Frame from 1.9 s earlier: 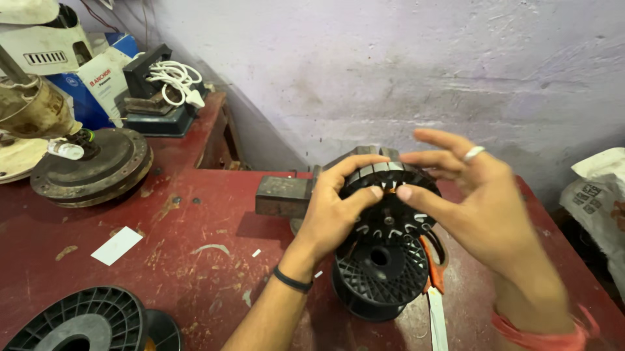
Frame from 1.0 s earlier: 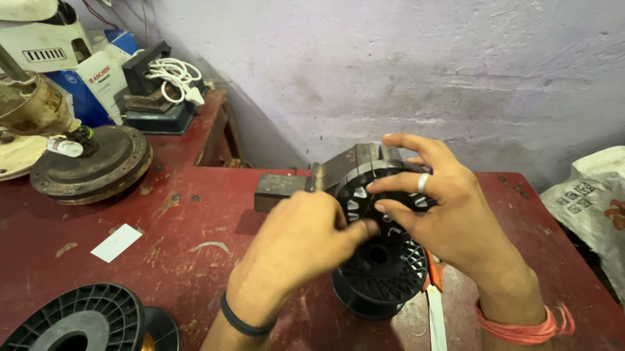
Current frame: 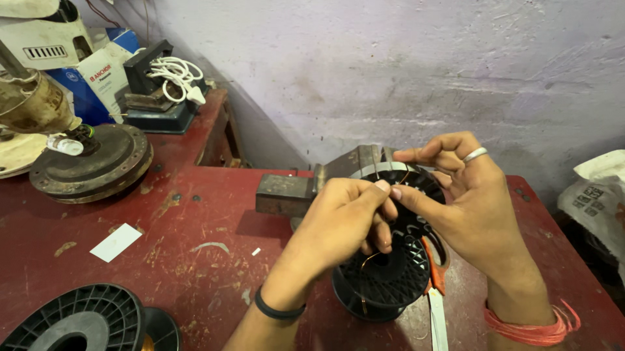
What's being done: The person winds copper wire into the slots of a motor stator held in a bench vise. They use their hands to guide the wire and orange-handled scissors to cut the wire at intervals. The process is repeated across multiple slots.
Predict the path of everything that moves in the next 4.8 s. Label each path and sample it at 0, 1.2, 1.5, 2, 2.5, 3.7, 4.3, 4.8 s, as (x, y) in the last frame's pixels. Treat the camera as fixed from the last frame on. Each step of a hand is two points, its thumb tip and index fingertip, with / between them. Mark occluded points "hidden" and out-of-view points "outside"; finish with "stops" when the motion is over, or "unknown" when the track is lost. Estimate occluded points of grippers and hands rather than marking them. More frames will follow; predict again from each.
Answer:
thin copper wire: (377, 216) (387, 217) (388, 219) (383, 216) (388, 208) (397, 236) (395, 232) (387, 205)
left hand: (383, 182)/(389, 216) (389, 192)/(393, 228) (391, 195)/(392, 236) (384, 190)/(388, 228) (394, 220)/(393, 255) (418, 337)/(394, 340) outside (424, 240)/(390, 263)
right hand: (401, 189)/(418, 156) (400, 187)/(400, 159) (397, 193)/(394, 166) (400, 194)/(395, 172) (395, 203)/(386, 170) (403, 200)/(397, 182) (400, 225)/(394, 193) (406, 217)/(395, 200)

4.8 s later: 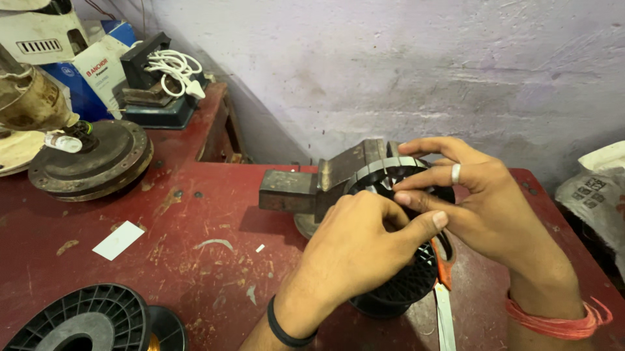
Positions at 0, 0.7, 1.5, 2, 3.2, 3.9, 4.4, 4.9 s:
thin copper wire: (393, 192) (396, 188) (370, 233) (405, 184) (407, 178) (406, 182) (409, 181) (409, 172)
left hand: (431, 225)/(397, 249) (472, 230)/(473, 259) (378, 164)/(395, 188) (405, 181)/(400, 244) (399, 147)/(416, 180) (396, 159)/(403, 194) (396, 156)/(407, 201) (407, 179)/(407, 163)
right hand: (411, 203)/(400, 187) (418, 193)/(409, 179) (422, 190)/(418, 180) (408, 194)/(398, 172) (422, 185)/(424, 151) (417, 183)/(413, 137) (425, 168)/(415, 138) (424, 171)/(406, 132)

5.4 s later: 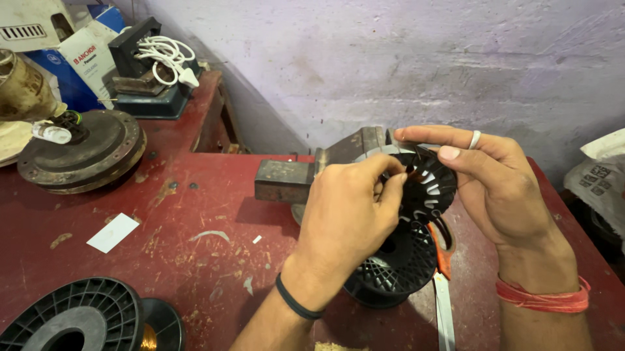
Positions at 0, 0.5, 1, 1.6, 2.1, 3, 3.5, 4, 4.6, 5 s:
thin copper wire: (408, 173) (403, 170) (399, 174) (402, 177) (411, 183) (406, 184) (410, 206) (411, 215) (419, 231) (432, 249)
left hand: (400, 176)/(397, 173) (392, 159)/(386, 176) (386, 156)/(385, 186) (391, 159)/(386, 190) (420, 186)/(414, 213) (422, 197)/(411, 230) (427, 250)/(400, 269) (431, 288)/(410, 293) (440, 331)/(432, 329) outside
right hand: (451, 153)/(412, 136) (421, 167)/(410, 142) (420, 177)/(412, 160) (419, 182)/(412, 168) (419, 184)/(411, 165) (417, 188)/(411, 168) (413, 198)/(409, 175) (416, 198)/(411, 169) (414, 196)/(422, 154) (417, 221)/(411, 207)

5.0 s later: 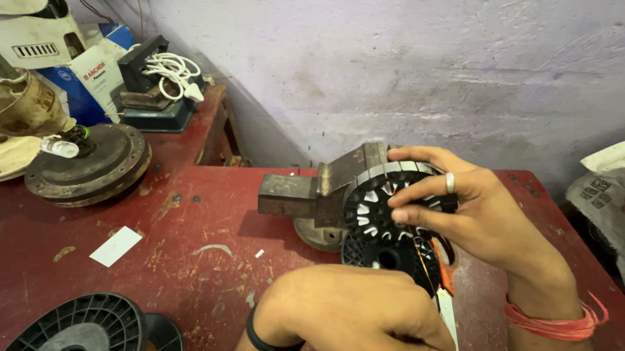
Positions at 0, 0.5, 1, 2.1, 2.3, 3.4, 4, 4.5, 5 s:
thin copper wire: (418, 249) (400, 217) (418, 225) (502, 202) (506, 193) outside outside outside hidden
left hand: outside (396, 177)/(408, 221) (414, 185)/(425, 228) (507, 170)/(516, 263) (547, 199)/(506, 271) unknown
right hand: (404, 220)/(397, 205) (432, 202)/(436, 180) (441, 211)/(437, 164) (492, 200)/(470, 152) (507, 202)/(475, 156) outside unknown

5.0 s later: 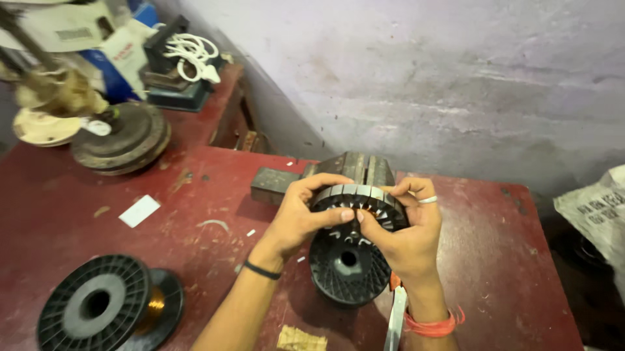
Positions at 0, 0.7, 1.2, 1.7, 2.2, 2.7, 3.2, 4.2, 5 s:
orange-handled scissors: (399, 290) (399, 290) (410, 294) (607, 349) outside outside outside (390, 319) (385, 282)
thin copper wire: (365, 211) (371, 206) (371, 206) (371, 206) (371, 206) (371, 206) (363, 222) (379, 195) (379, 195)
left hand: (350, 216)/(351, 187) (359, 214)/(366, 177) (377, 199)/(380, 171) (379, 195)/(380, 168) (377, 187)/(377, 164) (369, 186)/(367, 157) (355, 219)/(382, 226) (381, 184)/(384, 161) (379, 190)/(380, 170)
right hand: (360, 213)/(391, 190) (383, 326)/(409, 318) (414, 303)/(425, 317) (512, 294)/(515, 283) (394, 233)/(398, 226) (382, 239)/(397, 237) (360, 279)/(377, 274) (384, 224)/(392, 219) (390, 230)/(390, 214)

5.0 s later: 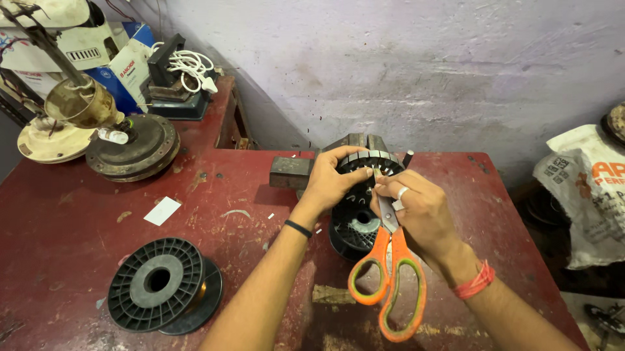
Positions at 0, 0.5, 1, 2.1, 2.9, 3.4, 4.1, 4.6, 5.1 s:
orange-handled scissors: (390, 225) (397, 225) (398, 219) (392, 236) (447, 254) (430, 265) stops
left hand: (369, 172)/(368, 156) (370, 165)/(368, 148) (368, 164)/(369, 147) (367, 170)/(368, 148) (350, 281)/(357, 279) (375, 344)/(372, 337) (343, 167)/(356, 186) (355, 169)/(357, 186) (364, 168)/(356, 183)
right hand: (383, 203)/(382, 188) (382, 197)/(385, 186) (382, 188)/(383, 178) (370, 197)/(376, 189) (441, 264)/(454, 262) (418, 233)/(427, 207) (379, 172)/(378, 170) (372, 163)/(375, 170) (374, 156)/(393, 148)

